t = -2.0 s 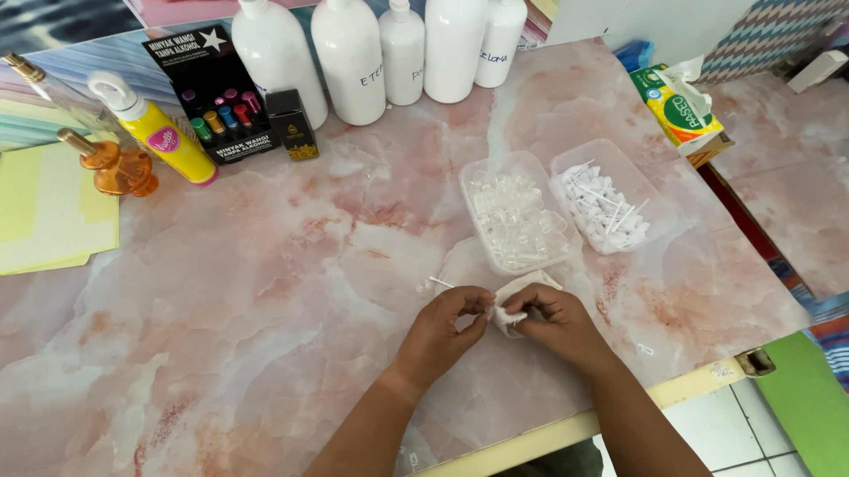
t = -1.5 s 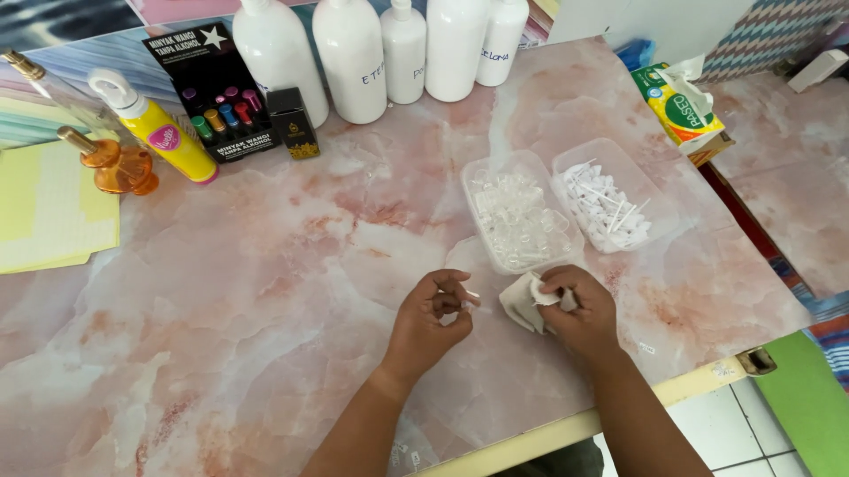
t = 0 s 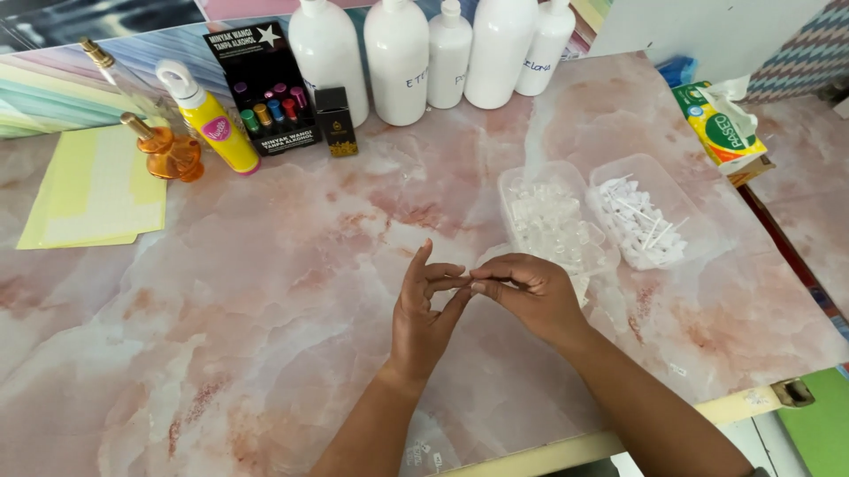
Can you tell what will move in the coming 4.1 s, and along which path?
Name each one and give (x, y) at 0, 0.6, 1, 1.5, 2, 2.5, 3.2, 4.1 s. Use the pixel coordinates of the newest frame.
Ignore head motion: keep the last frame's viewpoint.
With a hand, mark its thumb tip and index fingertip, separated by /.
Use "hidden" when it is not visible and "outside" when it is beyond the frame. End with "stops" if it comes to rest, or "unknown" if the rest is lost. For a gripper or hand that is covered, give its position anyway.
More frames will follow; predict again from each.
white cap with thin stem: (468, 278) (489, 277) (491, 271) (488, 269) (484, 270) (484, 268) (487, 275) (483, 283)
small clear vial: hidden (454, 294) (457, 291) (463, 283) (470, 285) (473, 284) (474, 287) (468, 290)
left hand: (468, 293)/(424, 242) (452, 311)/(451, 261) (460, 300)/(461, 280) (462, 297)/(465, 273) (467, 298)/(470, 272) (474, 298)/(466, 274) (481, 296)/(477, 274) (478, 301)/(476, 278)
right hand: (477, 287)/(474, 274) (493, 281)/(493, 262) (496, 274)/(494, 258) (491, 279)/(492, 256) (487, 281)/(488, 257) (493, 275)/(498, 248) (500, 277)/(500, 261) (499, 283)/(491, 268)

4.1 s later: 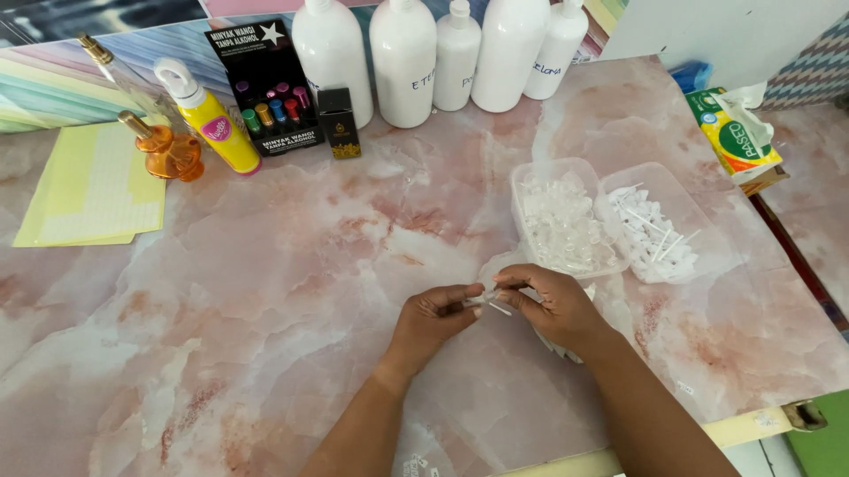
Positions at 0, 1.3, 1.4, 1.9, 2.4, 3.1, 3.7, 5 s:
left hand: (482, 313)/(480, 288) (487, 315)/(484, 289) (486, 312)/(482, 286) (482, 306)/(479, 281) (482, 303)/(482, 277) (480, 305)/(479, 281) (477, 303)/(480, 284) (479, 296)/(472, 278)

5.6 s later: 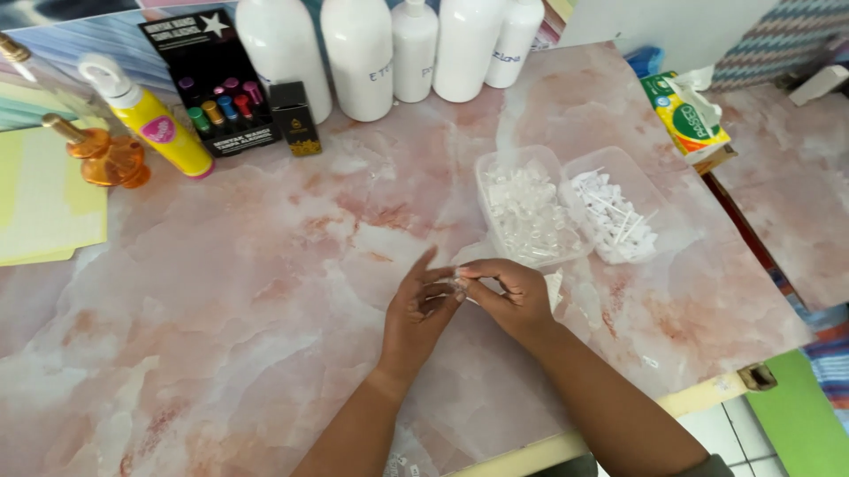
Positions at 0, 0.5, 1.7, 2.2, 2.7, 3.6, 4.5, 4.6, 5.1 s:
left hand: (465, 297)/(431, 249) (465, 296)/(460, 275) (458, 301)/(457, 293) (456, 301)/(456, 288) (460, 299)/(456, 281) (455, 296)/(452, 282) (460, 293)/(453, 279) (457, 294)/(452, 277) (449, 293)/(441, 271)
right hand: (461, 285)/(461, 269) (456, 282)/(471, 261) (451, 292)/(447, 271) (448, 290)/(443, 273) (453, 278)/(438, 273) (451, 283)/(439, 272) (458, 269)/(434, 274) (459, 268)/(436, 272) (472, 267)/(453, 259)

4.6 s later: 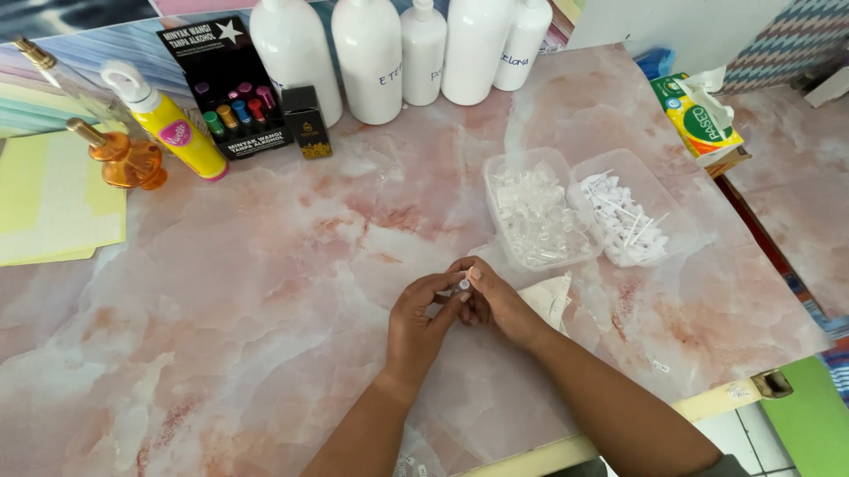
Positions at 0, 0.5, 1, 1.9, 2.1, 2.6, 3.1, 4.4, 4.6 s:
white cloth: (548, 301) (548, 301) (525, 304) (462, 287) (463, 284) (478, 309) (481, 303) (480, 310) (477, 310)
white cap with thin stem: (464, 284) (455, 275) (442, 268) hidden hidden (451, 280) stops
small clear vial: (458, 289) (451, 285) (442, 277) hidden hidden (451, 288) stops
left hand: (467, 294)/(462, 276) (459, 292)/(451, 271) (445, 289)/(436, 255) (459, 296)/(444, 251) (467, 301)/(444, 251) (464, 302)/(456, 267) (467, 303)/(455, 266) (459, 295)/(452, 266) (455, 293)/(453, 267)
right hand: (469, 268)/(446, 271) (482, 266)/(463, 259) (535, 316)/(522, 298) (475, 298)/(463, 281) (475, 295)/(461, 276) (472, 293)/(464, 273) (473, 291)/(472, 272) (461, 300)/(465, 275) (461, 294)/(461, 269)

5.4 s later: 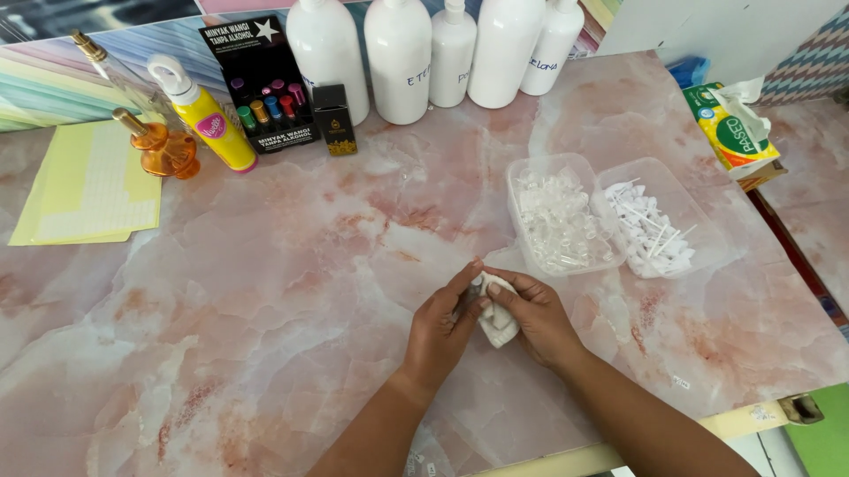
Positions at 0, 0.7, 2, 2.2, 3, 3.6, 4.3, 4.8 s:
left hand: (485, 301)/(476, 264) (477, 292)/(478, 267) (484, 301)/(465, 259) (485, 301)/(468, 255) (488, 305)/(472, 265) (477, 297)/(458, 251) (479, 302)/(451, 251) (478, 299)/(448, 254)

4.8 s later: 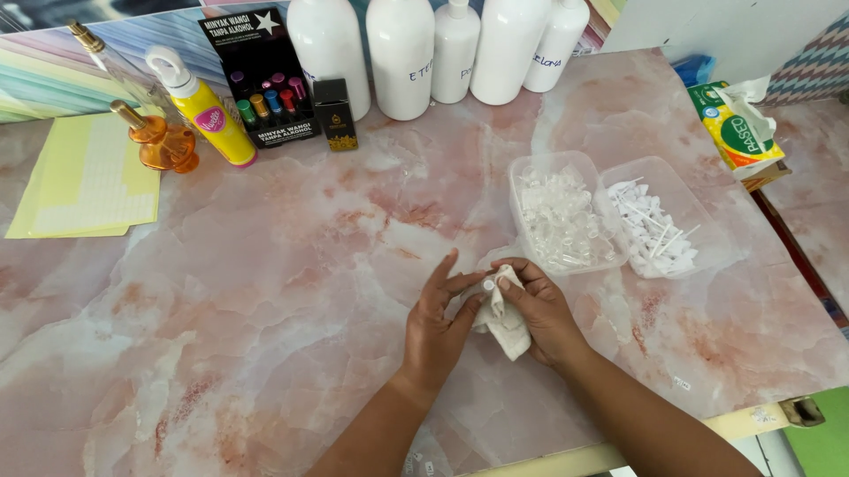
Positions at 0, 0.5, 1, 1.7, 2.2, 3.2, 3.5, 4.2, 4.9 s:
left hand: (480, 297)/(450, 252) (490, 304)/(468, 254) (486, 303)/(446, 247) (483, 299)/(443, 245) (494, 311)/(468, 269) (477, 299)/(486, 275) (476, 299)/(470, 270) (481, 297)/(479, 269) (476, 304)/(483, 272)
right hand: (497, 278)/(494, 267) (499, 279)/(494, 273) (488, 286)/(484, 273) (490, 292)/(489, 270) (486, 299)/(486, 274) (503, 287)/(501, 279) (488, 303)/(489, 289) (487, 290)/(490, 279) (496, 288)/(490, 278)

